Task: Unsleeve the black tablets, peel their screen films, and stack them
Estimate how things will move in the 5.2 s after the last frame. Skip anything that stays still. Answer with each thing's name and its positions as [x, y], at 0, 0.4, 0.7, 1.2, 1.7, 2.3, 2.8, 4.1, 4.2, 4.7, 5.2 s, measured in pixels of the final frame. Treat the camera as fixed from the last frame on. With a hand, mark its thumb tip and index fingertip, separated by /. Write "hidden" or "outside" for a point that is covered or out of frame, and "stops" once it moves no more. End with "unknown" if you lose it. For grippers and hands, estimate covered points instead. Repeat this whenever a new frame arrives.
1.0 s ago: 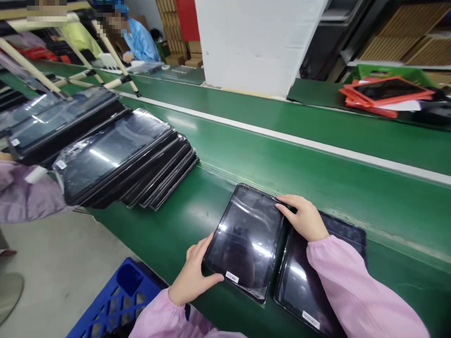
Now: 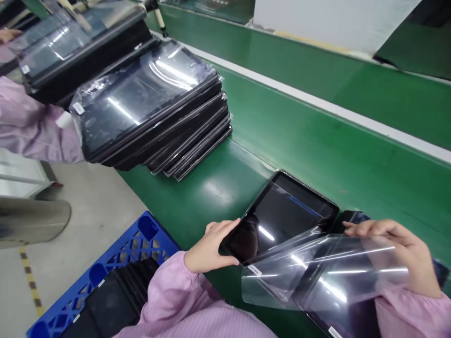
clear screen film: [321, 270] [335, 277] [328, 277] [305, 265] [268, 258] [276, 231] [255, 221] [278, 235] stops
clear screen film: [356, 286] [356, 286] [356, 286] [356, 286] [356, 286] [356, 286] [356, 286] [356, 286] [363, 298] [378, 320] outside
left hand: [240, 265]/[241, 219] [233, 254]/[240, 222] [228, 248]/[239, 224] [225, 267]/[236, 226] [224, 243]/[229, 227] [227, 243]/[228, 223] [229, 243]/[228, 222] [292, 270]/[307, 265] [301, 280]/[310, 267] [309, 307]/[320, 275] [298, 312]/[320, 277]
right hand: [360, 234]/[374, 237] [372, 232]/[378, 237] [371, 235]/[378, 239] [366, 242]/[371, 249] [328, 289]/[322, 292] [316, 197]/[313, 188] [315, 193]/[311, 181] [436, 276]/[429, 270] [441, 281]/[435, 280] outside outside

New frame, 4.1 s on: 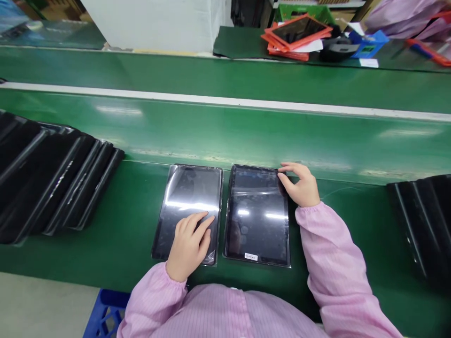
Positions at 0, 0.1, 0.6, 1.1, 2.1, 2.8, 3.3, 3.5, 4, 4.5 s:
clear screen film: [258, 213] [259, 214] [268, 222] [286, 232] [261, 229] [257, 222] [227, 213] [236, 213] [252, 214] [262, 216]
left hand: [206, 230]/[214, 219] [214, 232]/[217, 219] [228, 246]/[226, 219] [225, 256]/[226, 221] [222, 247]/[227, 224] [222, 242]/[225, 226] [223, 244]/[225, 227] [222, 244]/[224, 227] [230, 241]/[225, 222] [238, 238]/[233, 220]
right hand: [280, 174]/[278, 173] [281, 176]/[280, 177] [303, 188]/[306, 191] [326, 197]/[331, 201] [304, 212]/[306, 215] [264, 176]/[251, 175] [259, 168]/[256, 158] [266, 169]/[264, 159] [292, 210]/[283, 215] [291, 217]/[291, 210]

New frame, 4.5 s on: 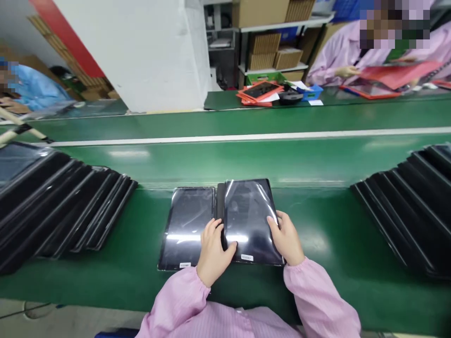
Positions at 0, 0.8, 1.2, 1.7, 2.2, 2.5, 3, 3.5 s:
black tablet: [188, 227] [188, 227] [189, 231] [194, 226] [236, 196] [237, 195] [232, 195] [230, 189]
black tablet: [249, 222] [189, 229] [188, 226] [193, 223] [234, 205] [229, 198] [225, 195] [223, 189]
clear screen film: [249, 222] [189, 229] [188, 226] [193, 222] [233, 207] [226, 198] [220, 195] [218, 191]
left hand: [230, 242]/[225, 227] [170, 232]/[168, 226] [169, 227]/[163, 218] [181, 223]/[184, 218] [216, 208]/[210, 201] [210, 178]/[218, 183] [220, 177]/[241, 183] unknown
right hand: [268, 216]/[271, 212] [209, 226]/[214, 221] [210, 225]/[216, 221] [217, 220]/[222, 209] [243, 213]/[245, 208] [231, 192]/[231, 177] [222, 187]/[226, 169] [224, 183]/[225, 167]

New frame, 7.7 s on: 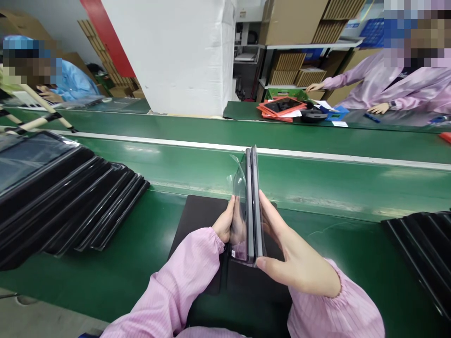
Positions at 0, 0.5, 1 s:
black tablet: [256, 205] [256, 210] [258, 224]
black tablet: [248, 205] [247, 210] [249, 224]
clear screen film: [240, 205] [239, 210] [240, 221]

